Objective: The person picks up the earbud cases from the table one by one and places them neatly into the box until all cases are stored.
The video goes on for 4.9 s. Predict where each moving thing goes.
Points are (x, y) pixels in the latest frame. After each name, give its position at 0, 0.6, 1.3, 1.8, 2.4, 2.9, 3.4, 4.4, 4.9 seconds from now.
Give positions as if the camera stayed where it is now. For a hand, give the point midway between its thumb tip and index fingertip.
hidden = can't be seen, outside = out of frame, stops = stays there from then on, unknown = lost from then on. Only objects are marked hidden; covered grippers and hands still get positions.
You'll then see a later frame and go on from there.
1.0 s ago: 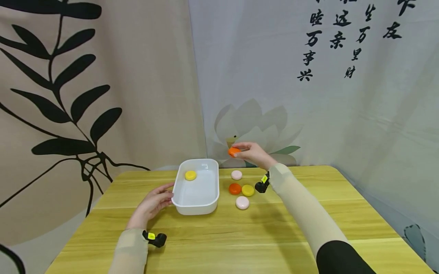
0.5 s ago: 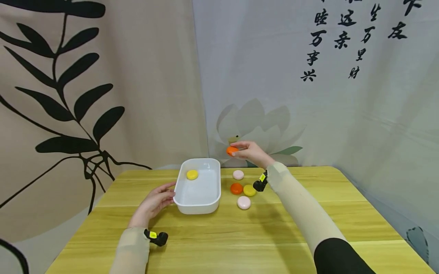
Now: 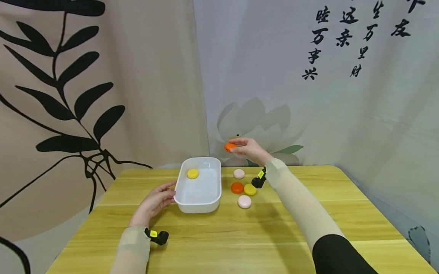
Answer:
orange earbud case: (230, 147) (230, 148) (226, 150) (223, 149) (219, 149) (215, 150) (213, 150) (207, 150) (206, 153)
right hand: (226, 146) (225, 147) (221, 149) (218, 148) (214, 148) (209, 150) (207, 149) (201, 149) (200, 152)

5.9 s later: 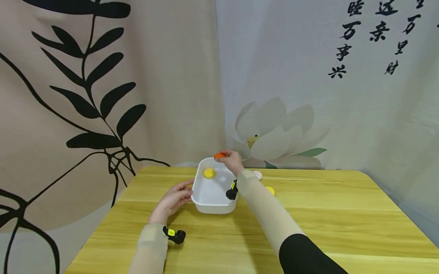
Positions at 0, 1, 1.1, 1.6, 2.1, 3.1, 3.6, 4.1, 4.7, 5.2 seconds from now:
orange earbud case: (220, 157) (221, 158) (221, 158) (220, 161) (218, 164) (225, 179) stops
right hand: (214, 155) (215, 157) (215, 157) (214, 160) (213, 163) (214, 160) (226, 154) (248, 159) (265, 177) (264, 185)

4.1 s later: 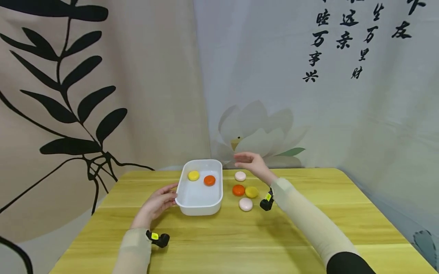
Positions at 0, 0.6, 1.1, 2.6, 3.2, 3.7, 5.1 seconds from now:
yellow earbud case: (252, 192) (252, 192) (252, 192) (252, 192) (253, 187) (255, 183) (255, 168)
right hand: (231, 160) (248, 177) (248, 185) (244, 191) (246, 187) (248, 182) (248, 168)

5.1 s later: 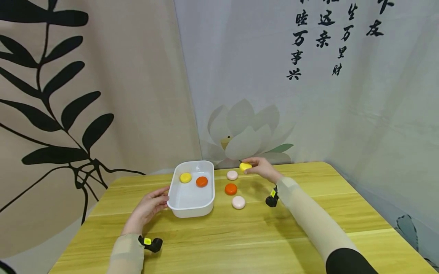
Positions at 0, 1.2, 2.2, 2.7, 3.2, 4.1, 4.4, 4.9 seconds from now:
yellow earbud case: (246, 167) (241, 159) (230, 157) (226, 155) (221, 154) (213, 155) (210, 155) (206, 154)
right hand: (239, 166) (235, 159) (224, 156) (220, 155) (215, 155) (207, 155) (203, 155) (200, 154)

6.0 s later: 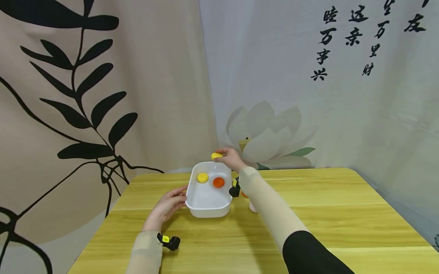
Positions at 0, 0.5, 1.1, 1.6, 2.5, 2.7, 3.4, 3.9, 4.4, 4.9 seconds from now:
yellow earbud case: (217, 156) (215, 156) (215, 159) (213, 165) (214, 176) stops
right hand: (210, 156) (209, 156) (208, 158) (207, 164) (208, 167) (208, 166) (226, 160) (246, 176) (252, 192) (251, 198)

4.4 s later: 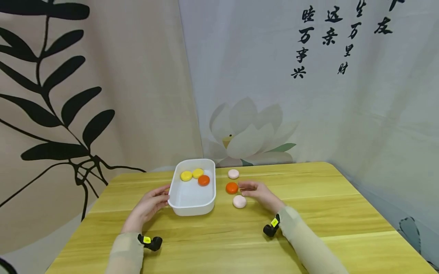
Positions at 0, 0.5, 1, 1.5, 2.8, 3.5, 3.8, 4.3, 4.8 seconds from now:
pale pink earbud case: (239, 202) (239, 202) (239, 202) (240, 201) (241, 198) (241, 196) (241, 192) (243, 185) (242, 178)
right hand: (236, 189) (235, 195) (233, 199) (232, 199) (233, 197) (234, 195) (235, 192) (235, 184) (234, 178)

